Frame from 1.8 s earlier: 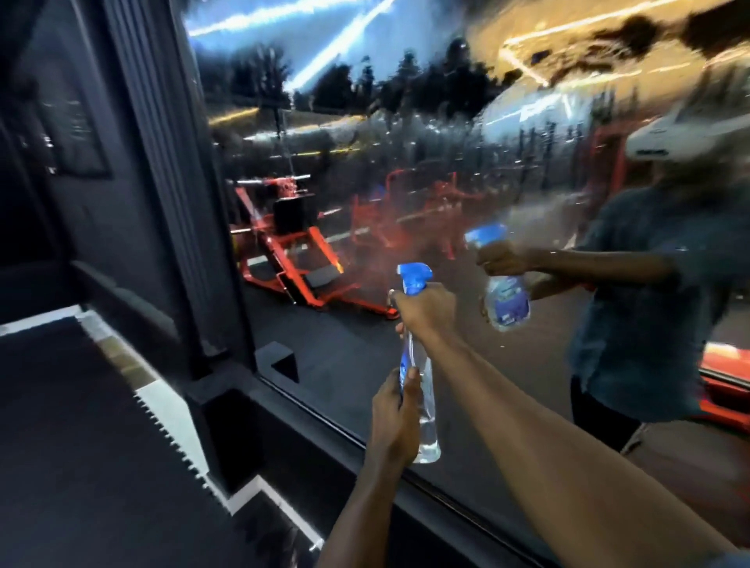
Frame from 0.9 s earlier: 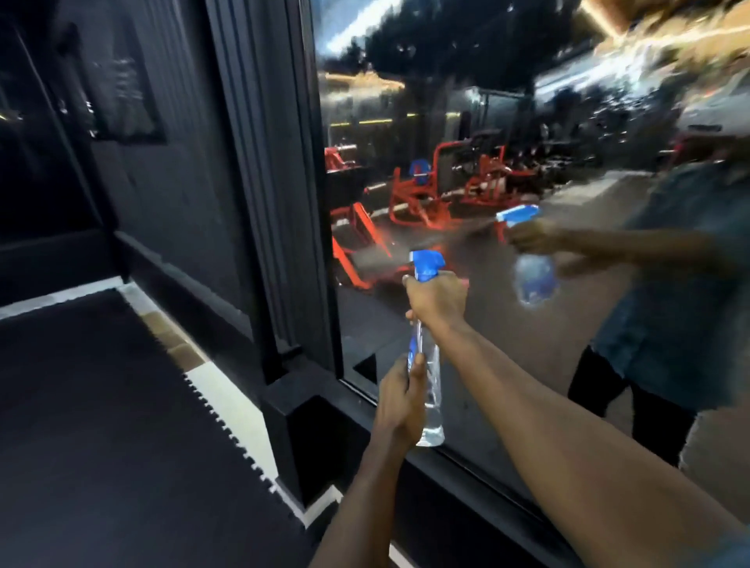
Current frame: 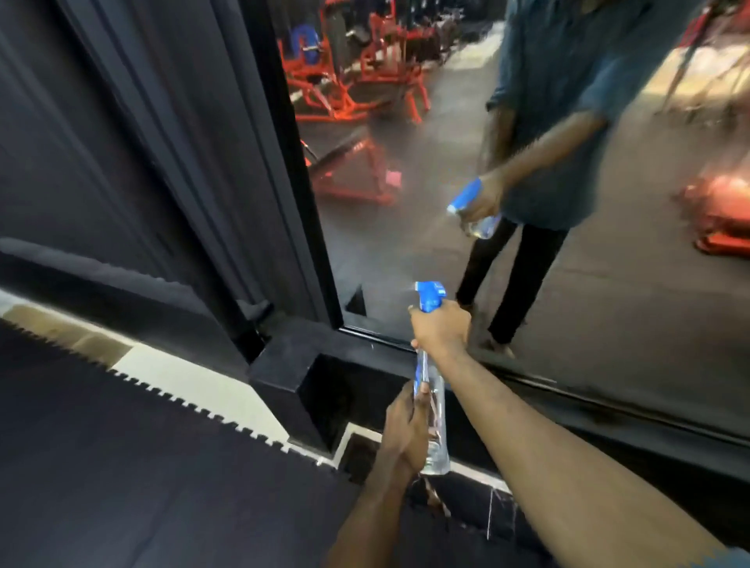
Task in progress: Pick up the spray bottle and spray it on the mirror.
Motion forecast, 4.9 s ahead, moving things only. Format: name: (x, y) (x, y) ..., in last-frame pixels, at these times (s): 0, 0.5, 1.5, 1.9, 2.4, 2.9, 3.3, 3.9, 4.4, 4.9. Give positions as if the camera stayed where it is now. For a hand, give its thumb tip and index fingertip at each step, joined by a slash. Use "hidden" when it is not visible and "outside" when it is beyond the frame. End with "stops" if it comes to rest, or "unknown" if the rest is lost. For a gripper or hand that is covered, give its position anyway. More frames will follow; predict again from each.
clear spray bottle with blue trigger: (431, 377) (496, 420) outside outside outside hidden hidden hidden hidden hidden
left hand: (426, 379)/(436, 396) (483, 428)/(492, 446) outside outside unknown
right hand: (408, 301)/(416, 319) (502, 323)/(509, 346) outside outside outside unknown

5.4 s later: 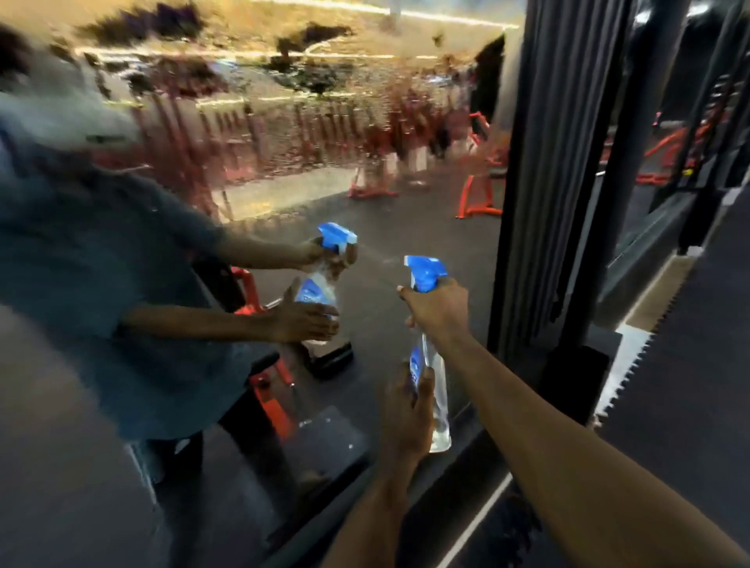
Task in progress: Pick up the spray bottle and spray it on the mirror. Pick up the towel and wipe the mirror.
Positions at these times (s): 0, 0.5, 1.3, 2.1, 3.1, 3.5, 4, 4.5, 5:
clear spray bottle with blue trigger: (428, 354) outside hidden hidden hidden hidden hidden hidden hidden
left hand: (425, 364)/(432, 380) outside unknown
right hand: (402, 289)/(416, 299) outside unknown

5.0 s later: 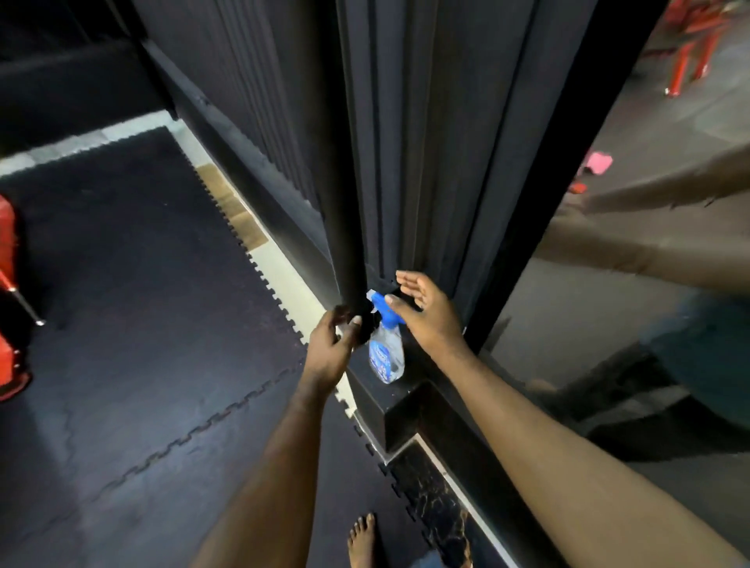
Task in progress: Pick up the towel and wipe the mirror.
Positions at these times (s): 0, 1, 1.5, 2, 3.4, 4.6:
right hand: (383, 303)/(394, 279) outside unknown

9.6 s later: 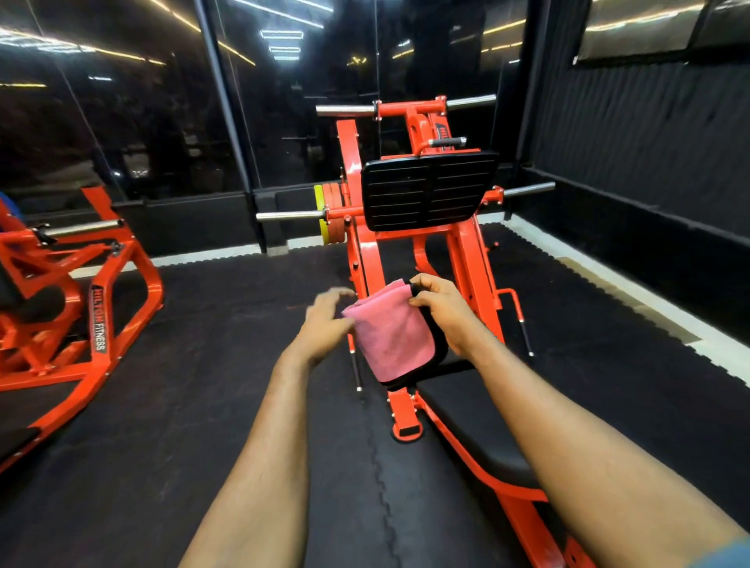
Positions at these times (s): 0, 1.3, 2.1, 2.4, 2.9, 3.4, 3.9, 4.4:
pink towel with black trim: (394, 334) outside hidden hidden hidden hidden hidden hidden
left hand: (353, 327)/(358, 306) outside unknown

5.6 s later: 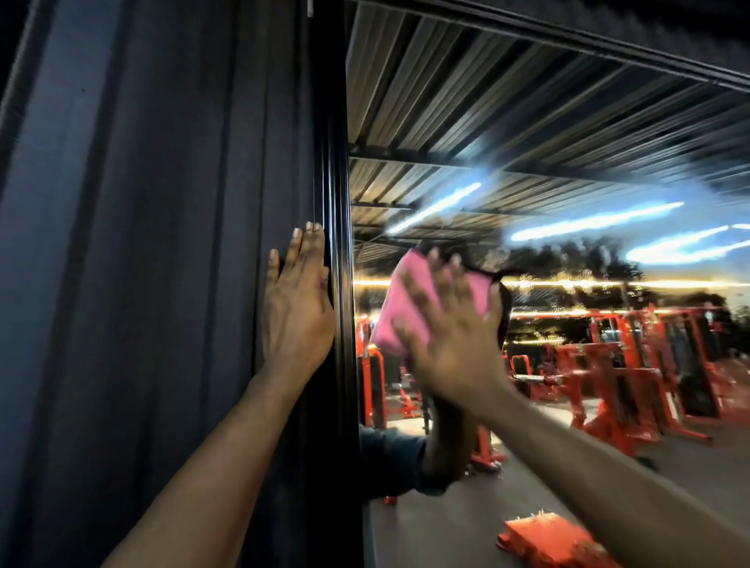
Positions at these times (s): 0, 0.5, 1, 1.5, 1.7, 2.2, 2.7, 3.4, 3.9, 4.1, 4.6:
pink towel with black trim: (436, 307) (432, 321) (451, 314) (454, 301) (545, 238) (509, 232) (561, 257) (523, 296) (497, 246) (453, 347) (528, 327)
left hand: (314, 269)/(310, 227) (316, 270)/(311, 226) (328, 277)/(316, 234) (325, 281)/(315, 237) (321, 283)/(316, 239) (324, 283)/(320, 240) (324, 288)/(322, 240) (323, 291)/(319, 242) (323, 290)/(318, 243) (332, 289)/(320, 244) (466, 281)/(441, 255)
right hand: (402, 316)/(412, 260) (400, 335)/(400, 285) (414, 330)/(427, 276) (421, 311)/(422, 257) (526, 213)/(552, 192) (475, 223)/(508, 181) (538, 233)/(566, 208) (491, 282)/(530, 242) (468, 226)/(507, 193) (424, 366)/(418, 304) (502, 351)/(489, 296)

